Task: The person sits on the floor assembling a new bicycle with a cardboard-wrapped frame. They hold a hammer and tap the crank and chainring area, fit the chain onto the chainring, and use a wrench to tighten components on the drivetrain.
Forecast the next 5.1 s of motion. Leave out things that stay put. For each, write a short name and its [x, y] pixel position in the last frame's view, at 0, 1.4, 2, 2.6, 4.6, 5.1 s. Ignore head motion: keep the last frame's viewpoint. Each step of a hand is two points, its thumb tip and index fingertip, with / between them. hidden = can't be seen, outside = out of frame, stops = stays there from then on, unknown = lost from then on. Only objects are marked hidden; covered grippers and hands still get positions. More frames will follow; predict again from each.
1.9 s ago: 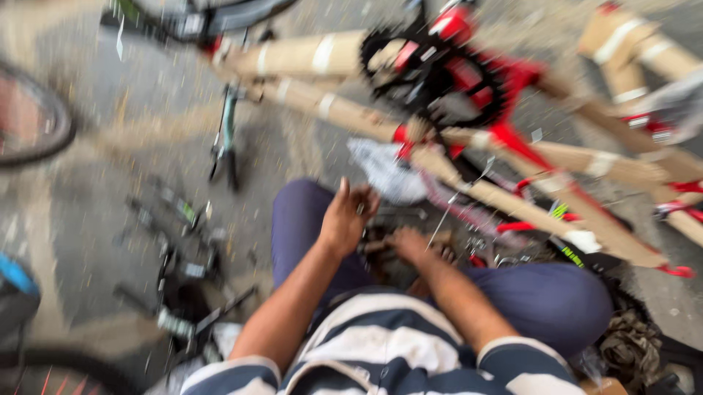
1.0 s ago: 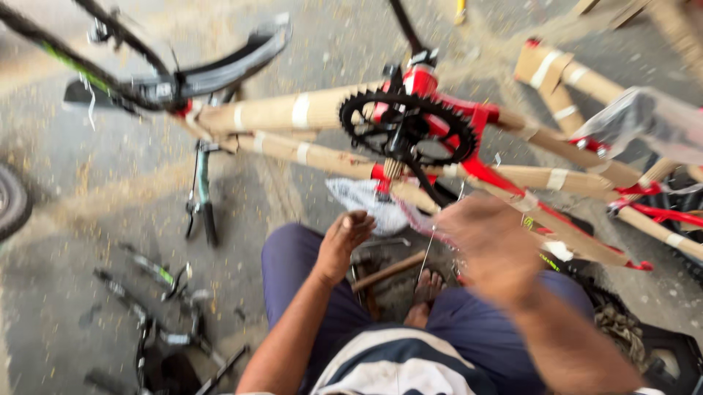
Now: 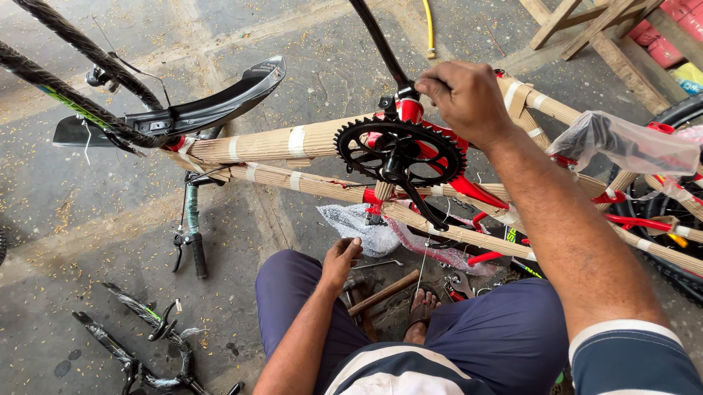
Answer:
silver L-shaped socket wrench: [377, 263] [377, 263] [377, 263] [377, 263] [377, 263] [368, 283]
left hand: [359, 236]/[360, 238] [359, 238]/[359, 240] [360, 238]/[360, 240] [358, 240]/[359, 241] [349, 255]/[342, 254] [345, 263]/[345, 263]
right hand: [417, 82]/[428, 85] [426, 93]/[424, 81] [420, 91]/[419, 83] [455, 88]/[439, 93] [514, 289]/[513, 272] [359, 317]/[356, 299]

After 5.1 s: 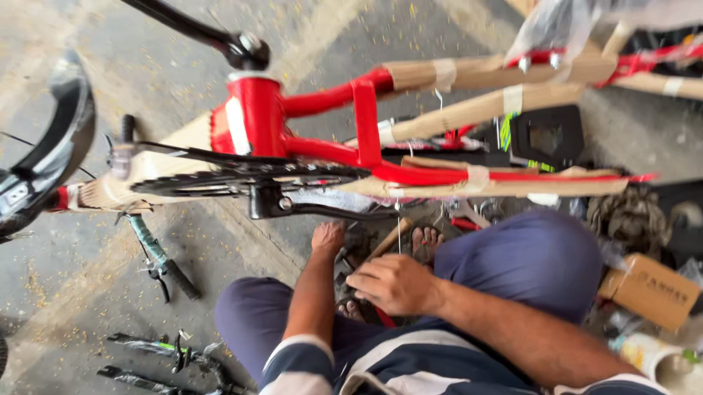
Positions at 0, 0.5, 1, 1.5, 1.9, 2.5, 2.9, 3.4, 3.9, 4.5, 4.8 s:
black crankset with chainring: [255, 176] [255, 176] [309, 142] [326, 144] [328, 144] [329, 138] [326, 140] [334, 134] [332, 138] [327, 135] [327, 135]
silver L-shaped socket wrench: [361, 252] [351, 296] [424, 39] outside outside [416, 11] outside [420, 0] outside outside outside
small metal bolt: [250, 43] [250, 43] [250, 43] [287, 37] [305, 33] [299, 36] [304, 31] [312, 26] [316, 27] [313, 25] [311, 20]
left hand: [342, 222]/[344, 221] [344, 287]/[342, 282] outside outside/[211, 5] outside/[213, 6] outside outside/[208, 3] outside outside outside outside
right hand: [360, 295]/[351, 279] [364, 297]/[357, 291] [426, 68]/[419, 65] [321, 23]/[331, 10] [327, 5]/[356, 2] [329, 24]/[343, 17] [320, 24]/[334, 14] [339, 12]/[358, 12] [321, 19]/outside outside [304, 16]/[326, 3]

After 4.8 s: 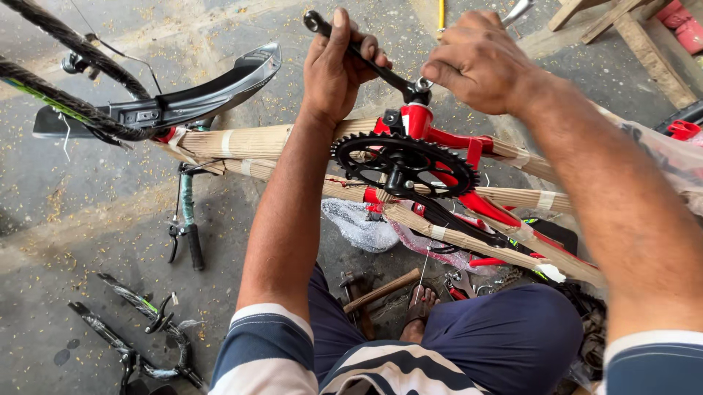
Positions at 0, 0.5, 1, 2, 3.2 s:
black crankset with chainring: [403, 165] [410, 169] [377, 147] [337, 139] [389, 101]
silver L-shaped socket wrench: [475, 46] [456, 77] [437, 164] [400, 325] hidden
left hand: [335, 16]/[354, 37] [348, 31]/[361, 50] [262, 71]/[259, 59] [261, 154]/[237, 135] [327, 268]/[325, 252]
right hand: [424, 79]/[436, 77] [436, 96]/[456, 83] unknown

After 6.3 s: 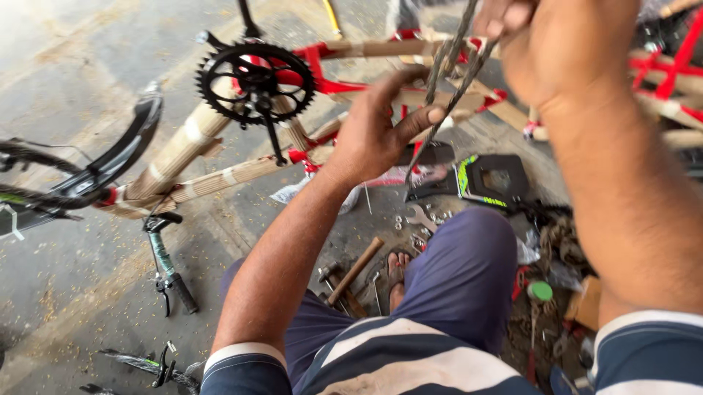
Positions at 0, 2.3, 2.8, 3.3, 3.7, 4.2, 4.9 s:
bicycle chain: [450, 71] [307, 202] [365, 207] [352, 193] [378, 199] [351, 187] [358, 166]
right hand: outside [398, 175]/[386, 162] [376, 186]/[365, 152] [373, 217]/[362, 196] [400, 164]/[404, 161] [373, 128]/[379, 117] [351, 69]/[344, 101]

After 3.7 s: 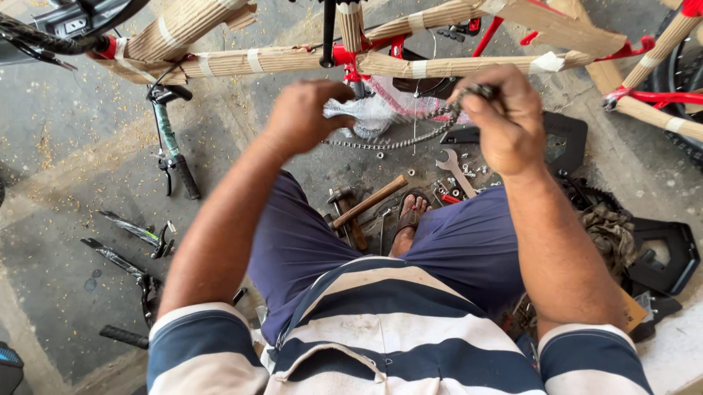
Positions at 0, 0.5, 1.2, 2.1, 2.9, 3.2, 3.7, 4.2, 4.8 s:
bicycle chain: [417, 138] [390, 114] [403, 88] [413, 43] [355, 44] [324, 45] [340, 47] [341, 32] [350, 7]
left hand: [360, 118]/[355, 92] [416, 63]/[421, 63] [416, 13]/[428, 11] outside outside outside outside outside outside
right hand: [460, 106]/[465, 102] [444, 47]/[455, 34] outside outside outside outside [382, 29]/[382, 10] outside outside

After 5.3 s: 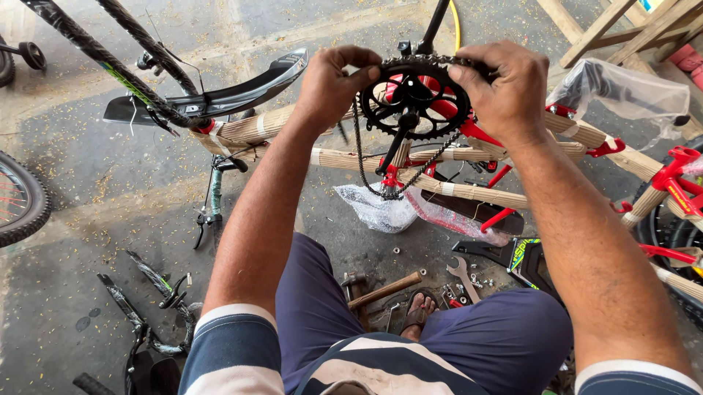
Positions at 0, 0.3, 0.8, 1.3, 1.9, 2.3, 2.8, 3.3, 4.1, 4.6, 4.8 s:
bicycle chain: [404, 134] [401, 137] [403, 140] [417, 178] [408, 189] [408, 169] [410, 165] [407, 159] [408, 159] [402, 151] [443, 126]
left hand: [379, 70]/[381, 62] [373, 70]/[375, 61] [367, 73]/[362, 47] [349, 172]/[346, 154] [327, 126]/[332, 119] [340, 96]/[341, 88] [343, 86]/[344, 74] [357, 73]/[365, 48] [363, 66]/[367, 56] [354, 61]/[359, 43] [356, 58]/[361, 47]
right hand: [457, 69]/[460, 58] [456, 113]/[465, 88] [465, 125]/[485, 80] [355, 168]/[352, 164] [389, 196]/[388, 189] [404, 176]/[402, 173] [403, 167]/[401, 163] [401, 171]/[400, 165] [399, 185]/[405, 168] [469, 108]/[471, 100] [547, 105]/[548, 97]

